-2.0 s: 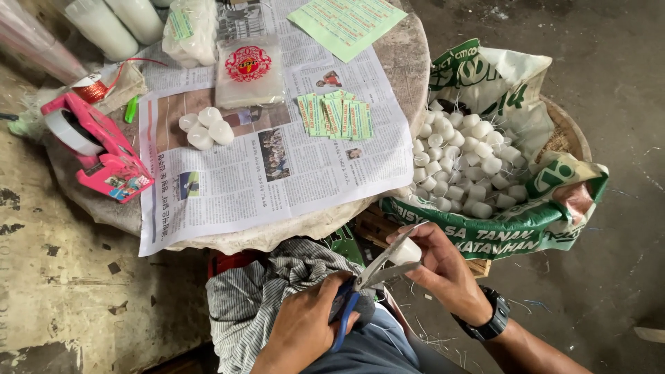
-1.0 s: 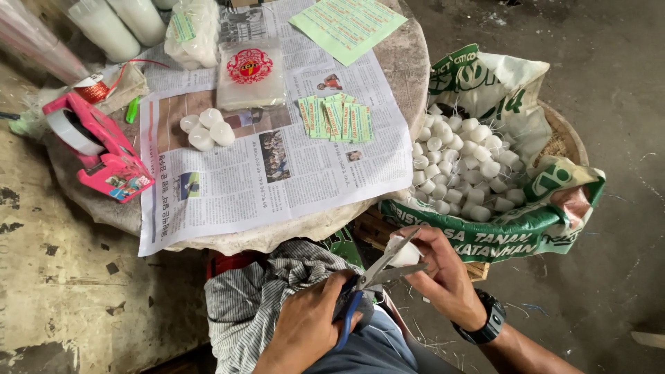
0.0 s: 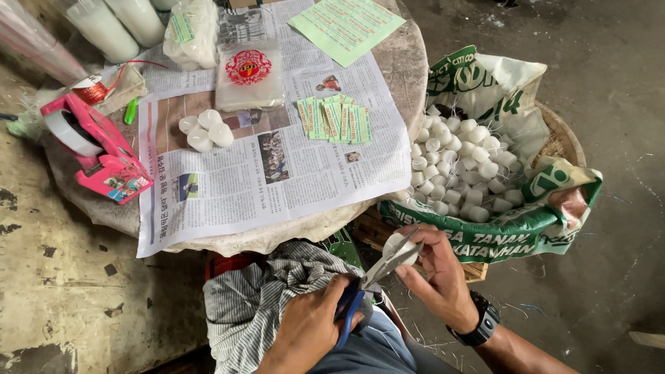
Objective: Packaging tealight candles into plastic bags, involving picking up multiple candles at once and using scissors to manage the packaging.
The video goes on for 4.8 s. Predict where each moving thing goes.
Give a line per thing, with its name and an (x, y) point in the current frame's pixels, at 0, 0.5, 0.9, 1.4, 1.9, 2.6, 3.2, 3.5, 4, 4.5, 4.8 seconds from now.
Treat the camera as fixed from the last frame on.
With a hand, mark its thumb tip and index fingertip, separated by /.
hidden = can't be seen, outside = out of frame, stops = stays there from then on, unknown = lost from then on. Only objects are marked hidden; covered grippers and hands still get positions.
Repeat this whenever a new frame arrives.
blue-handled scissors: (364, 284) (365, 284) (313, 255) (278, 206) (277, 197) stops
white tealight candle: (400, 249) (402, 249) (404, 250) (401, 248) (388, 249) (374, 273) (372, 269) (381, 251) (342, 239) (295, 225) (210, 165)
grey striped cloth: (266, 295) (266, 295) (266, 295) (266, 295) (266, 295) (283, 297) (284, 293) (283, 297) (273, 303) (257, 309) (252, 313)
left hand: (364, 316)/(347, 284) (366, 317)/(348, 285) (321, 291)/(296, 253) (248, 241)/(252, 202) (296, 257)/(292, 239) (333, 261)/(339, 240) (346, 270)/(354, 241) (355, 280)/(356, 265) (329, 256)/(336, 249) (322, 269)/(322, 280) (329, 281)/(330, 286)
right hand: (404, 265)/(407, 241) (401, 265)/(412, 241) (412, 264)/(407, 233) (412, 260)/(389, 229) (386, 264)/(385, 233) (373, 284)/(371, 257) (375, 280)/(373, 253) (378, 264)/(378, 234) (339, 290)/(346, 257) (266, 238)/(266, 211) (203, 179)/(186, 158)

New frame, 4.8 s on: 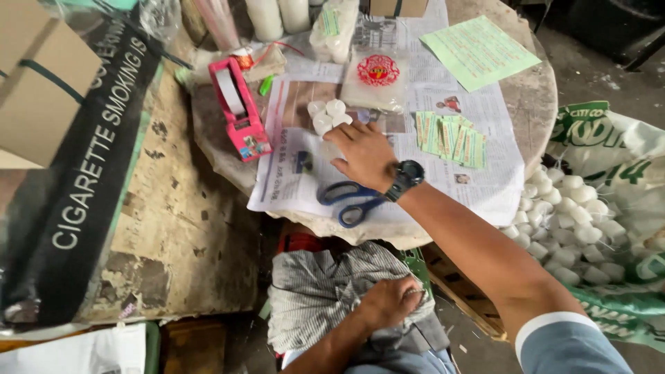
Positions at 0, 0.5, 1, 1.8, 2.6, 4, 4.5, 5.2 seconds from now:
blue-handled scissors: (372, 195) (372, 195) (381, 197) (351, 213) (440, 297) (464, 302) (455, 301) (453, 299)
white tealight candle: hidden hidden hidden (626, 203) (607, 278) (538, 281) (540, 281) (542, 275)
grey striped cloth: (338, 296) (344, 288) (388, 284) stops
left hand: (420, 292)/(413, 297) (405, 293)/(413, 272) (376, 218)/(373, 193) (377, 226)/(377, 190) (474, 350)/(461, 289) (495, 337)/(487, 311) (481, 335)/(469, 300) (485, 339)/(464, 294)
right hand: (334, 161)/(329, 138) (428, 123)/(431, 113) (632, 233)/(641, 220) (633, 209)/(632, 211) (635, 292)/(599, 261) (536, 296)/(540, 267) (539, 295)/(534, 263) (554, 288)/(544, 258)

